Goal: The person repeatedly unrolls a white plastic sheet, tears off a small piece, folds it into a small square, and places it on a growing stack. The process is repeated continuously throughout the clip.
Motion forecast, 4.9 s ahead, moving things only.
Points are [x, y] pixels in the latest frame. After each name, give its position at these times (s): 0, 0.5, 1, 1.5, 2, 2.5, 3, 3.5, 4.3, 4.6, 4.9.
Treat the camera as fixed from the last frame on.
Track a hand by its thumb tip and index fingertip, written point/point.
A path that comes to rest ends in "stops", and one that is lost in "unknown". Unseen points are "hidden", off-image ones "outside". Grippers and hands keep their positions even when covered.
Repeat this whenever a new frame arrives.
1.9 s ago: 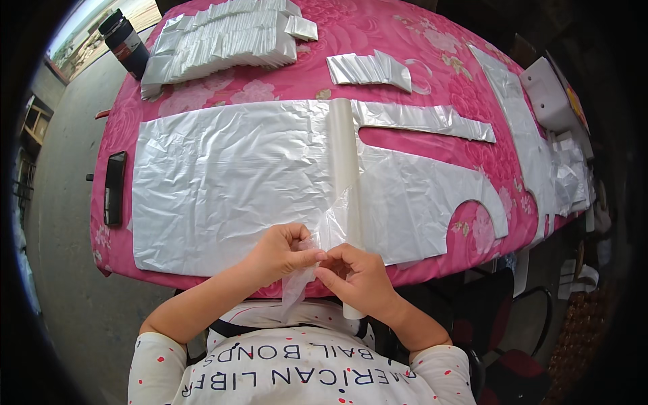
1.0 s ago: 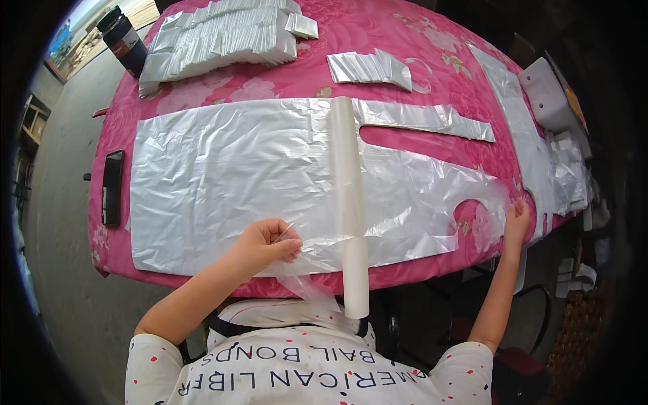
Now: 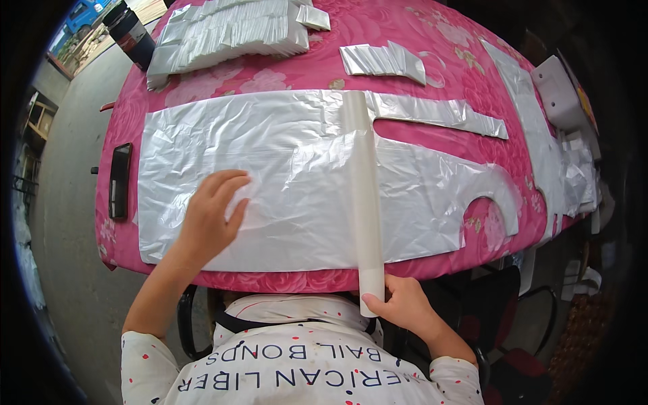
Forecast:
white plastic rolling tube: [367, 195] [363, 194] [362, 190] [362, 190] [362, 190] [363, 193] [325, 198] [209, 200] [157, 207] [175, 202] [209, 197]
thin white plastic apron: [299, 177] [299, 177] [294, 172] [292, 176] [283, 173] [252, 170] [253, 178] [196, 188] [151, 195] [161, 185] [192, 187]
left hand: [242, 201]/[246, 179] [345, 214]/[344, 174] [346, 212]/[344, 173] [346, 215]/[345, 175] [352, 210]/[352, 174] [361, 217]/[359, 179] [276, 206]/[271, 154] [167, 278]/[151, 244] [191, 303]/[169, 267] [170, 315]/[212, 286] [190, 326]/[250, 308]
right hand: [365, 298]/[370, 287] [363, 260]/[378, 266] [396, 90]/[382, 91] [524, 91]/[517, 82] [163, 190]/[159, 174] [325, 201]/[318, 168] [297, 250]/[284, 198] [224, 223]/[204, 195] [144, 199]/[158, 152] [146, 173]/[156, 152] [176, 166]/[190, 138]

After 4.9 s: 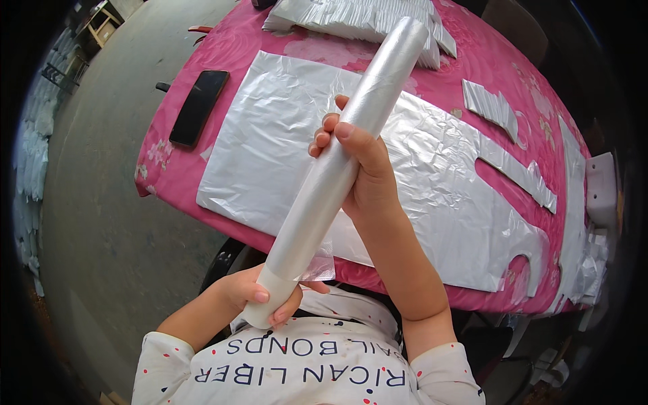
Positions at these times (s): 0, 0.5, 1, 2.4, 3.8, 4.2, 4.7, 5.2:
white plastic rolling tube: [337, 167] [323, 196] [319, 233] [387, 216] [450, 181] [404, 190] [426, 131] [424, 133]
thin white plastic apron: [344, 152] [330, 191] [334, 224] [398, 191] [396, 196] [397, 195] [396, 197] [397, 207]
left hand: [263, 297]/[319, 291] [297, 258]/[304, 250] [271, 279]/[294, 291] [360, 235]/[383, 211] [351, 289]/[381, 262] [364, 284]/[391, 265] [355, 285]/[381, 269] [353, 279]/[379, 260]
right hand: [344, 123]/[337, 99] [320, 166]/[331, 155] [406, 153]/[399, 156] [453, 133]/[450, 136] [462, 220]/[473, 190] [413, 205]/[409, 178] [430, 154]/[428, 129] [399, 261]/[384, 238]

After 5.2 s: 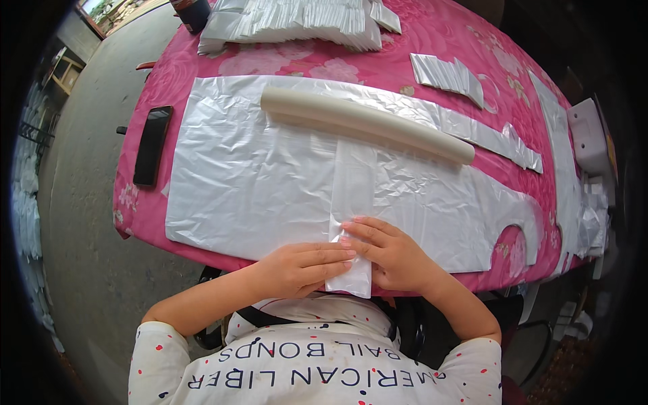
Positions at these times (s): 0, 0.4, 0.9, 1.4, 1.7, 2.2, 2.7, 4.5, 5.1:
thin white plastic apron: [352, 208] [355, 217] [356, 216] [355, 215] [358, 180] [359, 179] [359, 176] [355, 190] [357, 186]
left hand: [325, 286]/[347, 263] [331, 243]/[349, 222] [334, 232]/[344, 222] [333, 234]/[347, 220] [337, 200]/[334, 174] [355, 242]/[355, 193] [345, 223]/[355, 185] [340, 205]/[333, 171] [345, 208]/[358, 178]
right hand: [372, 259]/[349, 240] [369, 243]/[358, 229] [365, 234]/[354, 220] [369, 232]/[362, 220] [371, 195]/[370, 209] [366, 206]/[370, 205] [373, 210]/[362, 183] [370, 198]/[370, 206] [367, 188]/[373, 205]

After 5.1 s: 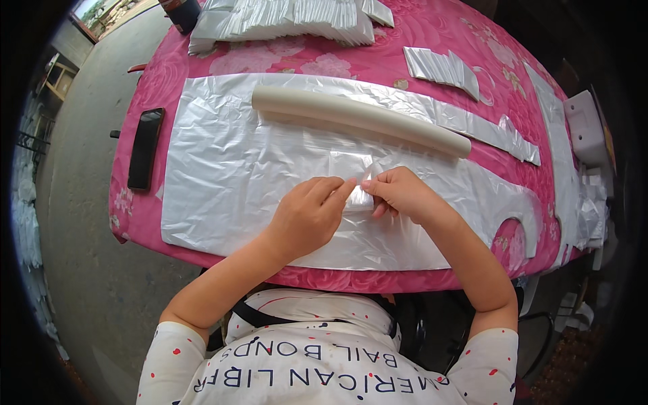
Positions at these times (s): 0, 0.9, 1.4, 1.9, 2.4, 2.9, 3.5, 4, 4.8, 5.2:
white plastic rolling tube: [366, 117] [366, 117] [366, 117] [366, 117] [366, 117] [366, 117] [366, 117] [366, 117] [352, 149] [367, 184]
thin white plastic apron: [351, 182] [353, 183] [349, 178] [257, 277] [295, 286] [329, 287] [346, 247] [477, 91] [475, 83] [475, 83]
left hand: [340, 206]/[352, 175] [374, 221]/[355, 155] [351, 227]/[336, 166] [269, 286]/[274, 281] [292, 293]/[292, 265] [307, 289]/[323, 273] [304, 265]/[310, 251] [314, 234]/[322, 224] [361, 246]/[375, 207] [388, 271]/[392, 224]
right hand: [362, 185]/[368, 201] [362, 204]/[372, 197] [359, 190]/[360, 169] [242, 293]/[238, 241] [310, 285]/[290, 249] [337, 291]/[343, 251] [370, 245]/[366, 226] [478, 100]/[479, 95] [416, 199]/[415, 182] [456, 217]/[464, 189]

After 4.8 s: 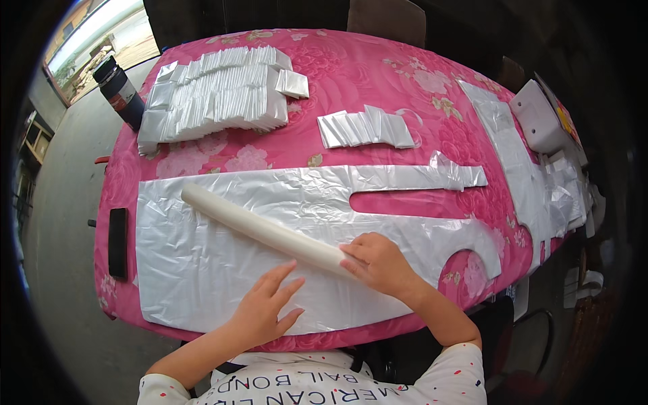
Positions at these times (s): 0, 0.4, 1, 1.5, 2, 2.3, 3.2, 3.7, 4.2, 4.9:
white plastic rolling tube: [275, 235] [293, 263] [325, 264] [327, 256] [332, 261] [342, 265] stops
thin white plastic apron: [291, 241] [291, 241] [296, 242] [295, 245] [273, 249] [274, 249] [274, 245] [276, 242] [270, 243] [254, 245]
left hand: [300, 313]/[303, 281] [332, 330]/[326, 291] [350, 342]/[342, 310] [304, 307]/[306, 298] [180, 271]/[182, 270] [188, 265]/[186, 250] [328, 293]/[327, 256] unknown
right hand: [345, 265]/[344, 248] [399, 267]/[402, 240] [472, 240]/[477, 241] [319, 368]/[312, 338] [338, 357]/[350, 349] [346, 356]/[354, 350] [353, 188]/[344, 203] [490, 143]/[481, 128] [176, 248]/[172, 229] [352, 287]/[350, 261]

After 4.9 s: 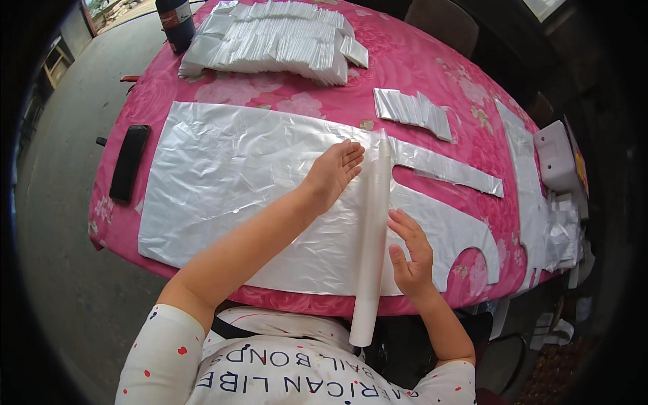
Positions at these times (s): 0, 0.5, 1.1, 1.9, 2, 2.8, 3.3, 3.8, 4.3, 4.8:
white plastic rolling tube: [375, 233] [339, 232] [191, 204] [201, 205] [226, 170] [259, 242] [256, 263] [253, 273] [236, 311] [303, 255]
thin white plastic apron: [283, 192] [278, 202] [196, 184] [218, 175] [242, 150] [265, 235] [264, 252] [269, 251] [367, 199] [320, 205]
left hand: [345, 142]/[359, 149] [277, 139]/[298, 153] [157, 270]/[168, 255] [196, 312]/[215, 284] [218, 298]/[220, 275] [221, 294]/[242, 308] [215, 311]/[237, 324] [221, 329]/[236, 326] [200, 345]/[208, 326] [283, 272]/[296, 254]
right hand: [384, 250]/[386, 224] [312, 275]/[299, 237] [194, 230]/[179, 196] [184, 165]/[197, 142] [191, 167]/[214, 138] [296, 165]/[303, 152] [331, 172]/[325, 171] [333, 178]/[335, 184] [424, 153]/[422, 156] [361, 147]/[361, 152]

